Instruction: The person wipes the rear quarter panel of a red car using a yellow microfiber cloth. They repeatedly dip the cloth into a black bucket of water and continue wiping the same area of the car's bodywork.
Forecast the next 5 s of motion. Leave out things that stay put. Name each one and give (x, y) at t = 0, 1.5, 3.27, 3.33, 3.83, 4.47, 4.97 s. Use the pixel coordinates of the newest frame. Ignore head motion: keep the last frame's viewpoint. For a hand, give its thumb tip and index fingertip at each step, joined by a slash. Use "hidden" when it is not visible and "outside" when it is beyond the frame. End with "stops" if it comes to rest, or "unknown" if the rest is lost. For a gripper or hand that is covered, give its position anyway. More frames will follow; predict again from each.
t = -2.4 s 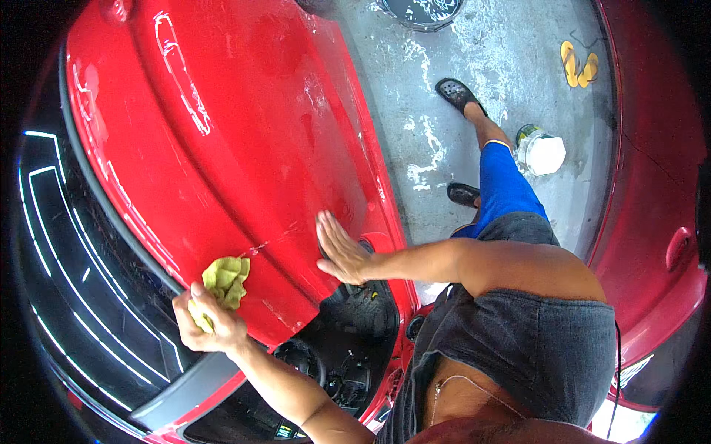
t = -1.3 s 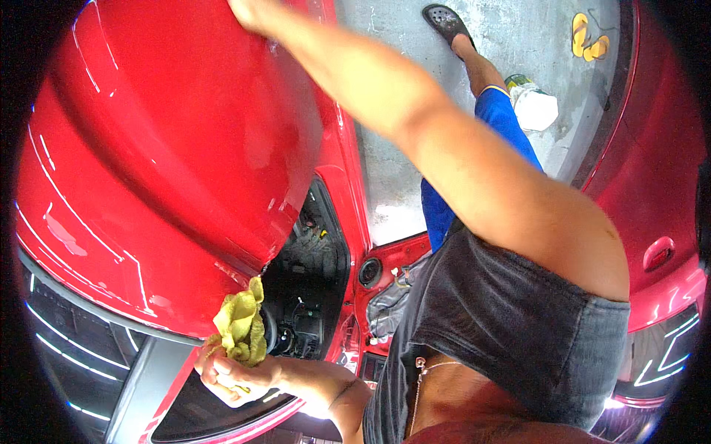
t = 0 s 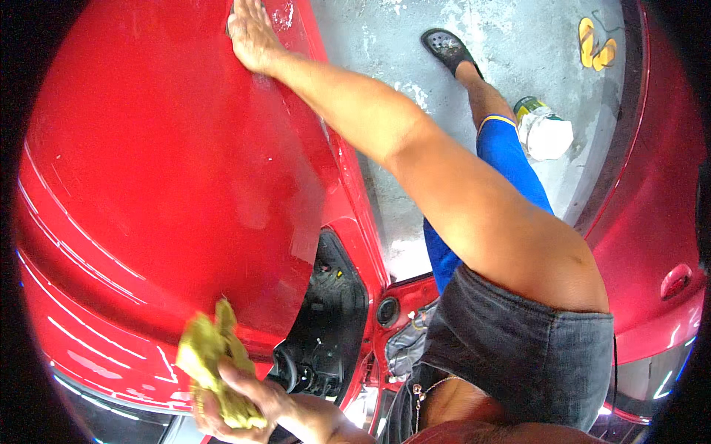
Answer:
yellow microfiber cloth: (217, 364) (237, 303) outside outside outside hidden hidden
left hand: (218, 364)/(198, 383) (245, 295)/(204, 303) outside outside outside unknown
right hand: (231, 28)/outside (333, 132)/(337, 122) outside outside outside unknown

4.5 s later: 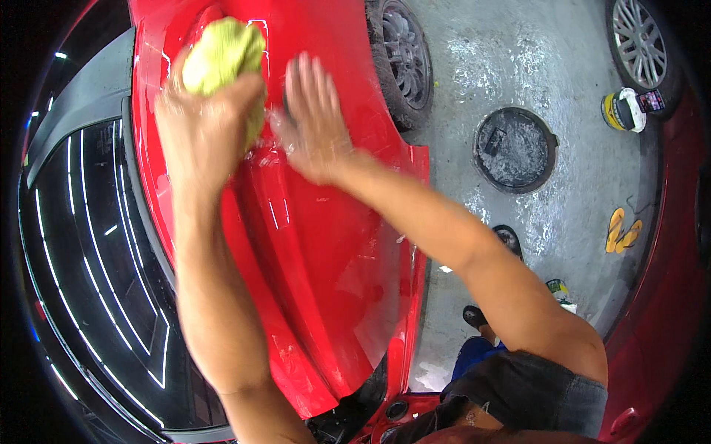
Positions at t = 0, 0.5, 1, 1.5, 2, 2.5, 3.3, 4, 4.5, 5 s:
yellow microfiber cloth: (226, 61) (195, 28) outside outside outside (213, 36) (227, 168) (218, 74) (226, 94) (223, 147)
dark grey sanding pad: (289, 107) (274, 68) (261, 31) (245, 1) (268, 24) hidden hidden (280, 63) hidden hidden
left hand: (246, 87)/(250, 62) outside outside outside outside (207, 34)/(215, 32) (224, 168)/(233, 143) (208, 67)/(213, 45) (227, 62)/(230, 64) (216, 136)/(221, 122)
right hand: (277, 123)/(302, 69) (242, 18)/outside (256, 30)/outside (245, 22)/outside (257, 50)/(271, 11) (246, 39)/(250, 1) (290, 194)/(311, 146) (271, 74)/(298, 35) (288, 81)/(316, 49) (290, 92)/(317, 63)

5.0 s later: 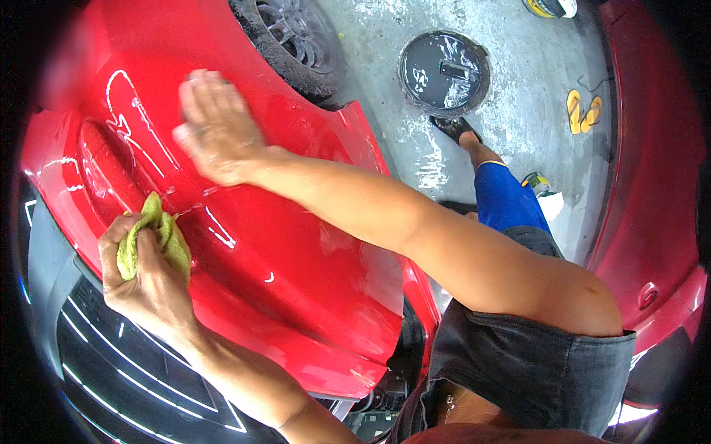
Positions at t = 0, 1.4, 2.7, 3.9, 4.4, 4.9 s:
yellow microfiber cloth: (156, 239) (268, 287) (349, 245) (395, 287) (398, 274) (409, 99)
left hand: (144, 233)/(140, 217) (258, 275)/(254, 279) (344, 241)/(345, 237) (394, 279)/(393, 280) (398, 269)/(389, 269) (421, 106)/(401, 88)
right hand: (188, 133)/(201, 85) (253, 189)/(256, 134) (377, 183)/(378, 178) (398, 215)/(397, 207) (363, 166)/(364, 153) (459, 115)/(452, 99)

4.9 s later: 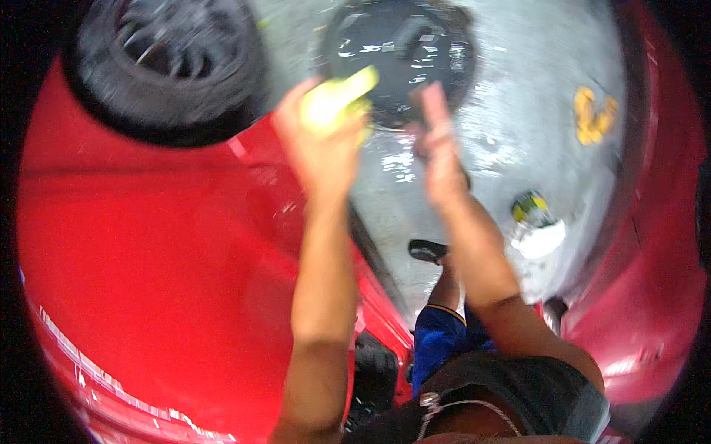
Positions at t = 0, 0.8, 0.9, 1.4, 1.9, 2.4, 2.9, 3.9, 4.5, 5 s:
yellow microfiber cloth: (336, 102) (407, 120) (379, 202) hidden hidden hidden hidden hidden hidden outside
dark grey sanding pad: (419, 107) (458, 78) (430, 98) (188, 414) (111, 399) (115, 413) (119, 426) hidden outside outside
left hand: (360, 112)/(321, 82) (399, 123)/(398, 83) (347, 203)/(365, 143) unknown
right hand: (434, 128)/(423, 95) (461, 64)/(445, 50) (448, 92)/(415, 75) (199, 418)/(158, 403) (126, 404)/(79, 380) unknown

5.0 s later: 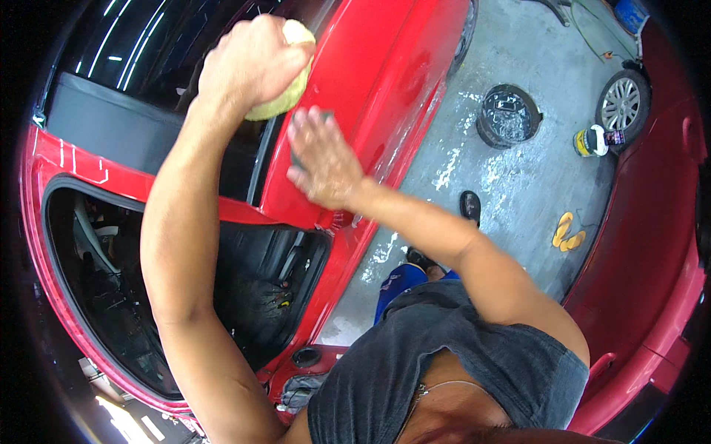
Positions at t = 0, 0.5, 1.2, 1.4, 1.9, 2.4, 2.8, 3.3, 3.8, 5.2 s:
yellow microfiber cloth: (284, 75) (252, 144) (257, 151) (248, 151) (237, 152) (253, 132) (277, 80) (270, 95) (250, 172) (281, 77)
dark grey sanding pad: (306, 144) (305, 159) (302, 186) (301, 193) (303, 149) (288, 195) (309, 79) (307, 111) (306, 141) hidden
left hand: (298, 44)/(279, 38) (263, 120)/(242, 112) (265, 130)/(254, 123) (253, 127)/(245, 120) (241, 124)/(237, 117) (257, 97)/(250, 92) (286, 48)/(276, 45) (268, 74)/(280, 51) (245, 155)/(251, 148) (282, 57)/(279, 52)
right hand: (291, 165)/(297, 116) (263, 212)/(272, 167) (318, 97)/(353, 63) (287, 208)/(304, 164) (282, 190)/(302, 147) (266, 211)/(275, 165) (295, 91)/(317, 48) (321, 51)/(351, 20) (292, 150)/(318, 108) (309, 211)/(330, 174)

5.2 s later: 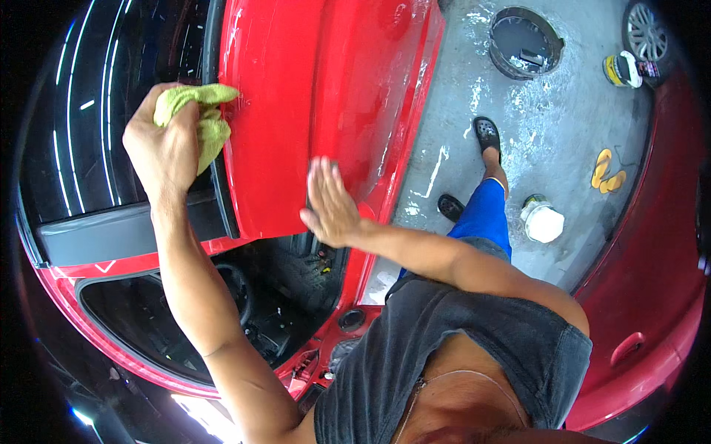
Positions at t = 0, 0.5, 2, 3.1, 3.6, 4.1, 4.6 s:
yellow microfiber cloth: (200, 120) (182, 79) outside hidden outside (148, 168) (182, 197)
dark grey sanding pad: hidden hidden (285, 53) hidden outside (242, 144) (277, 225)
left hand: (187, 103)/(187, 92) (167, 74)/(171, 60) unknown
right hand: (302, 214)/(313, 171) outside (274, 62)/(289, 10) unknown

